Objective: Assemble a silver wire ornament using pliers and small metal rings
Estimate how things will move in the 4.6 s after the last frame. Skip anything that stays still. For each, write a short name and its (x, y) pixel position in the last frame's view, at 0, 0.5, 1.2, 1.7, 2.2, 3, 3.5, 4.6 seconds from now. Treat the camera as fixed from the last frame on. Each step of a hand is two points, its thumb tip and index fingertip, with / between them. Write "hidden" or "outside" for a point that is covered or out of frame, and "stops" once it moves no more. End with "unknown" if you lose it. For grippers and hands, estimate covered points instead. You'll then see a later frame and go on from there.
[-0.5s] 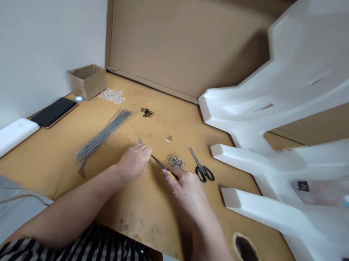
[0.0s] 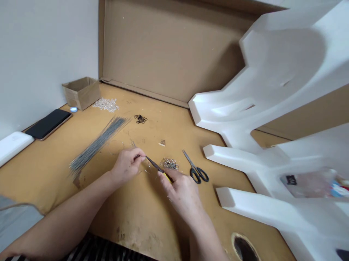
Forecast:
yellow-handled pliers: (162, 172) (161, 170) (164, 166) (168, 165) (172, 163) (173, 165) (176, 164) (166, 168)
silver wire ornament: (144, 165) (141, 168) (148, 181) (151, 179) (153, 175) (152, 177) (156, 172) (149, 169)
left hand: (143, 157)/(144, 160) (141, 157)/(141, 158) (149, 170)/(149, 171) (150, 169)/(149, 170) (152, 167)/(153, 164) (150, 163)/(149, 166) (155, 165)/(157, 166) (151, 163)/(150, 164)
right hand: (160, 170)/(158, 175) (159, 169)/(160, 168) (155, 170)/(156, 167) (157, 169)/(159, 166) (161, 168)/(163, 163) (159, 172)/(164, 165) (162, 168)/(167, 163) (158, 168)/(159, 167)

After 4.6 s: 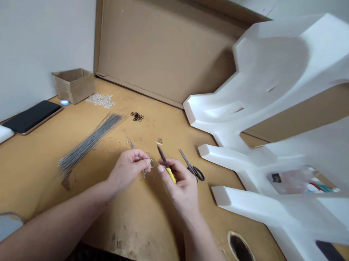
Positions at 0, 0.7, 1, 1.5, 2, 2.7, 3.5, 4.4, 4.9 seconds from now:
yellow-handled pliers: (167, 166) (169, 167) (170, 167) (166, 168) (161, 171) (163, 165) (162, 165) stops
silver wire ornament: (149, 167) (146, 163) (147, 163) (147, 161) (145, 159) (141, 159) (141, 157) (140, 161) (142, 162)
left hand: (151, 161)/(150, 162) (146, 158)/(144, 157) (145, 158)/(144, 158) (147, 157)/(145, 156) (143, 155)/(143, 159) (145, 151)/(142, 152) (141, 152)/(142, 154) (143, 152)/(143, 153) (146, 154)/(142, 148)
right hand: (159, 166)/(160, 165) (172, 166)/(165, 162) (172, 167)/(165, 162) (168, 169)/(160, 166) (157, 169)/(158, 183) (162, 164)/(160, 160) (169, 164)/(163, 157) (168, 165)/(163, 157) (166, 167)/(160, 158)

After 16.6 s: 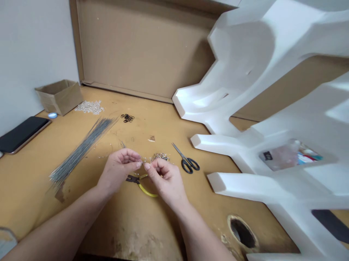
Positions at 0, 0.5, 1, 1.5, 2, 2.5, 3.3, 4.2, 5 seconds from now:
silver wire ornament: (143, 165) (145, 171) (147, 172) (146, 177) (145, 180) (144, 179) (141, 174) (140, 178) (138, 180)
left hand: (142, 163)/(138, 159) (141, 161)/(140, 158) (143, 164)/(141, 158) (144, 169)/(142, 161) (144, 165)/(141, 164) (141, 160)/(140, 162) (137, 154)/(135, 157) (144, 162)/(141, 163) (140, 160)/(136, 165)
right hand: (145, 163)/(152, 176) (150, 161)/(149, 166) (152, 159)/(153, 165) (150, 160)/(150, 167) (149, 160)/(150, 169) (151, 156)/(148, 167) (153, 160)/(150, 162) (146, 168)/(147, 165) (144, 166)/(143, 163)

